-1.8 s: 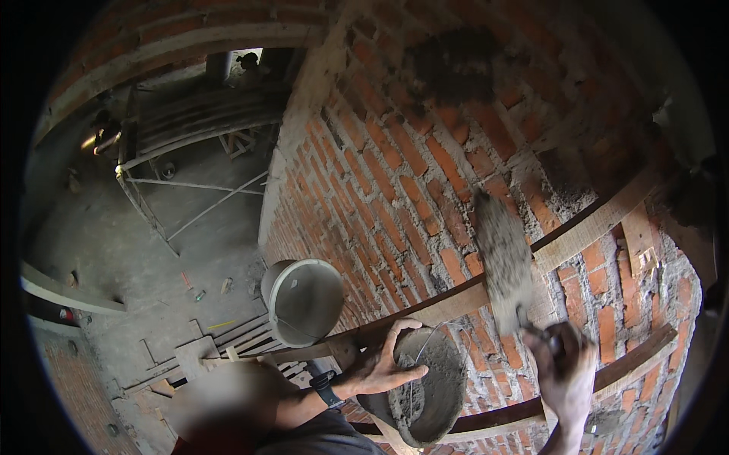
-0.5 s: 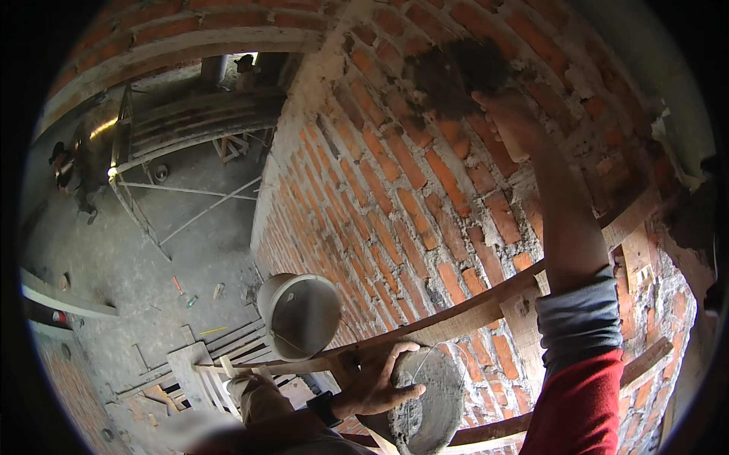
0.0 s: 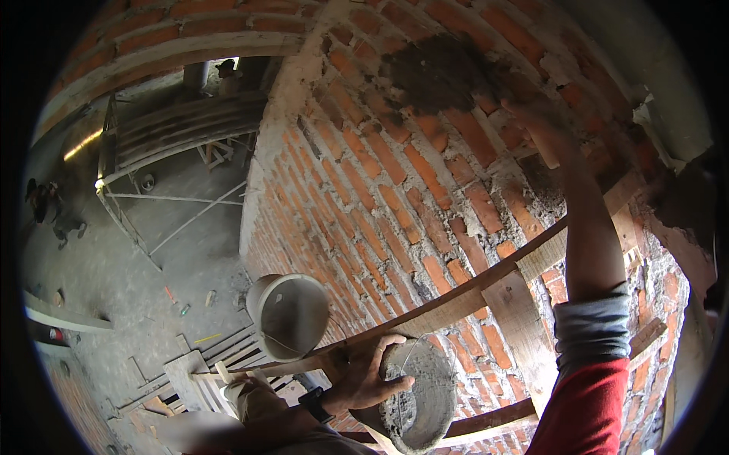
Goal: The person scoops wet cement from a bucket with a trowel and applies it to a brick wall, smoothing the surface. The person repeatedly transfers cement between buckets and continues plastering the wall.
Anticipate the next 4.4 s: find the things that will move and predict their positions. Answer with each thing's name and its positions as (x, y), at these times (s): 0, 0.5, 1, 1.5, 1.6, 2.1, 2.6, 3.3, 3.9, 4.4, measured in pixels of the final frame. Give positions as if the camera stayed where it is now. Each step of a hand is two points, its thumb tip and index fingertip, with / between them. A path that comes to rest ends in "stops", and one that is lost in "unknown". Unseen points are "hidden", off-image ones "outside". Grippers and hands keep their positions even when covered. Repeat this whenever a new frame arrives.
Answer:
pointed trowel with wooden handle: (484, 85) (479, 14) (580, 135) (465, 415) (451, 429) (400, 448) (455, 420) (366, 91) (456, 93) (432, 92)
cement bucket with wire handle: (410, 395) (410, 393) (410, 394) (428, 412) (433, 420) (439, 431) (413, 395) (407, 397) (405, 394) (405, 392)
left hand: (411, 381)/(401, 339) (412, 381)/(401, 339) (401, 378)/(401, 337) (406, 408)/(423, 360) (411, 421)/(432, 374) (417, 444)/(434, 400) (398, 386)/(389, 339) (406, 379)/(396, 338) stops
right hand: (503, 100)/(511, 105) (496, 44)/(493, 45) (607, 192)/(604, 191) (484, 446)/(489, 439) outside/(472, 450) outside outside (432, 137)/(432, 163) (474, 107)/(486, 118) (452, 101)/(463, 109)

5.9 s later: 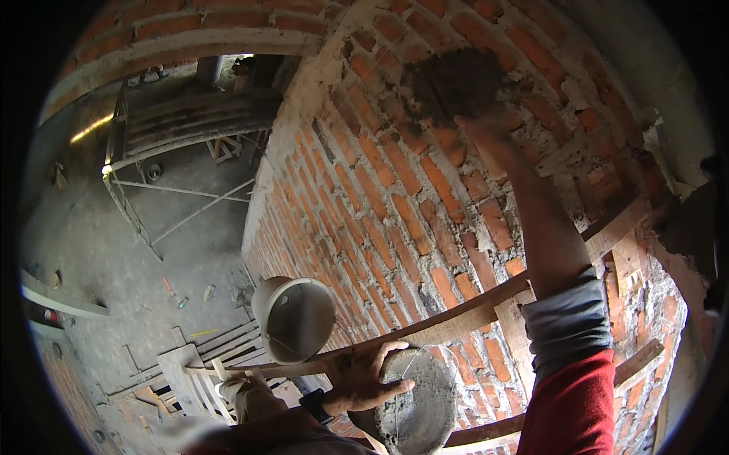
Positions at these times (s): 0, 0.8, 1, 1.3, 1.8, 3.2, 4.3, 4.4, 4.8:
pointed trowel with wooden handle: (450, 105) (488, 139) (484, 118) (471, 74) (465, 113) (447, 93) (435, 59) (447, 77) (455, 92)
right hand: (453, 115)/(469, 126) (508, 159)/(519, 161) (499, 136)/(512, 138) (493, 82)/(492, 101) (478, 126)/(492, 128) (453, 95)/(464, 126) (462, 89)/(462, 107) (455, 97)/(459, 113) (452, 101)/(463, 121)

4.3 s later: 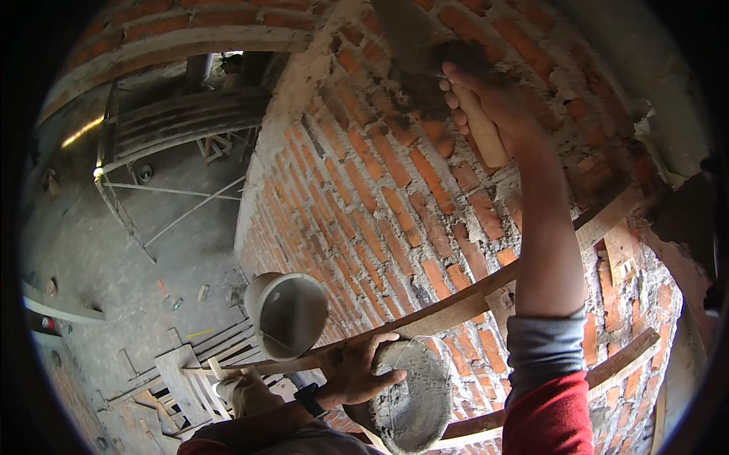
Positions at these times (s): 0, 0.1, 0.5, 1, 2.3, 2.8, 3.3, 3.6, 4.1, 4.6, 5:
pointed trowel with wooden handle: (421, 51) (434, 69) (443, 84) (496, 99) (481, 417) (436, 408) (445, 397) (455, 419) (462, 412) (544, 332) (546, 278)
left hand: (405, 376)/(394, 338) (406, 376)/(393, 337) (403, 375)/(391, 335) (404, 374)/(394, 335) (385, 381)/(375, 339) (310, 324)/(313, 305) (277, 298)/(277, 288) (259, 297)/(264, 284) (271, 295)/(268, 286) (287, 288)/(283, 278) (292, 284)/(293, 274)
right hand: (449, 80)/(449, 98) (443, 88)/(447, 104) (440, 93)/(451, 113) (495, 109)/(508, 111) (503, 443)/(507, 441) (454, 449)/(465, 438) (454, 440)/(465, 435) outside/(468, 453) (474, 448)/(486, 444) (567, 389)/(580, 378) (563, 329)/(573, 317)

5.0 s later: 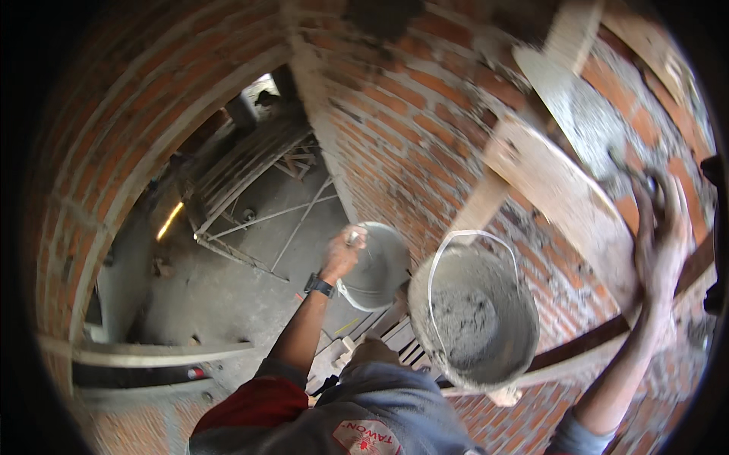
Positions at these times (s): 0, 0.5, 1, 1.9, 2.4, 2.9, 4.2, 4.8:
pointed trowel with wooden handle: (587, 125) (603, 173) (587, 174) (603, 151) (604, 154) (603, 157) (604, 153) (611, 157)
small white tile piece: (355, 235) (360, 220) (366, 199) (446, 206) (407, 48) (419, 12) (385, 13) (411, 6)
left hand: (361, 241)/(360, 233) (328, 214)/(339, 204) (361, 190)/(356, 177) (452, 218)/(446, 183) (409, 54)/(401, 50) (422, 12)/(420, 10) (387, 12)/(389, 9) (415, 12)/(419, 8)
right hand: (643, 193)/(650, 172) (620, 207)/(624, 189) (637, 208)/(646, 188) (645, 212)/(653, 196) (639, 215)/(645, 207) stops

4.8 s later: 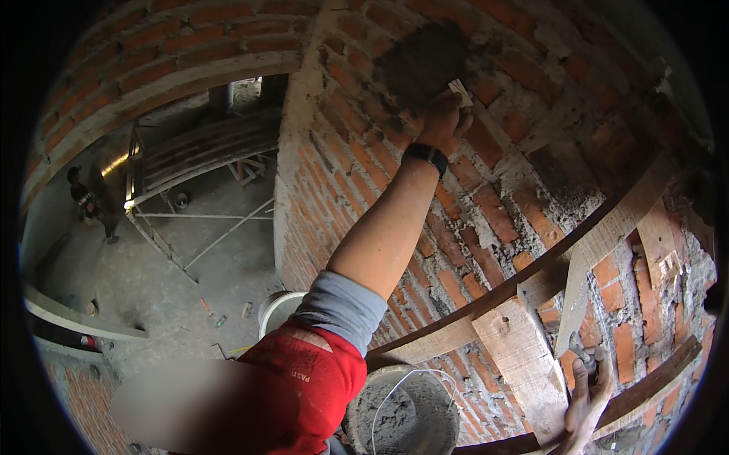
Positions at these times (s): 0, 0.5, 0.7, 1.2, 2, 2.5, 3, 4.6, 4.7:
pointed trowel with wooden handle: (573, 309) (573, 309) (572, 309) (570, 308) (569, 305) (570, 305) (565, 310) (583, 325) (583, 325)
small white tile piece: (460, 92) (456, 80) (450, 79) (440, 74) (429, 68) (419, 53) hidden (424, 62) (426, 60)
left hand: (460, 100)/(465, 97) (454, 80)/(459, 77) (452, 82)/(458, 80) (450, 71)/(449, 72) (441, 66)/(434, 79) (432, 73)/(424, 57) (409, 70)/(410, 59) (414, 64)/(404, 59) (415, 64)/(404, 58)

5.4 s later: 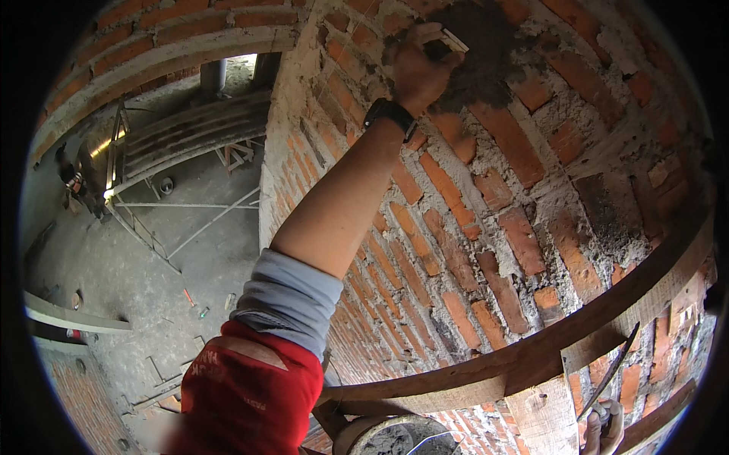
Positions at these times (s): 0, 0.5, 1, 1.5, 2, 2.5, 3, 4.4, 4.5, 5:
pointed trowel with wooden handle: (607, 375) (605, 375) (604, 374) (601, 376) (597, 376) (596, 376) (596, 376) (601, 364) (604, 361) (631, 350)
left hand: (461, 58)/(438, 29) (463, 54)/(437, 26) (459, 55)/(439, 32) (448, 49)/(436, 31) (426, 58)/(437, 43) (445, 62)/(443, 45) (453, 56)/(436, 39) (334, 162)/(345, 141) (295, 229)/(304, 210) (241, 346)/(228, 327)
right hand: (594, 416)/(601, 403) (593, 417)/(601, 403) (593, 416)/(600, 404) (593, 416)/(598, 405) (594, 414)/(601, 405) (592, 417)/(602, 403) (592, 416)/(601, 403) (600, 412)/(609, 398) (601, 410)/(604, 403) (621, 402)/(633, 388)

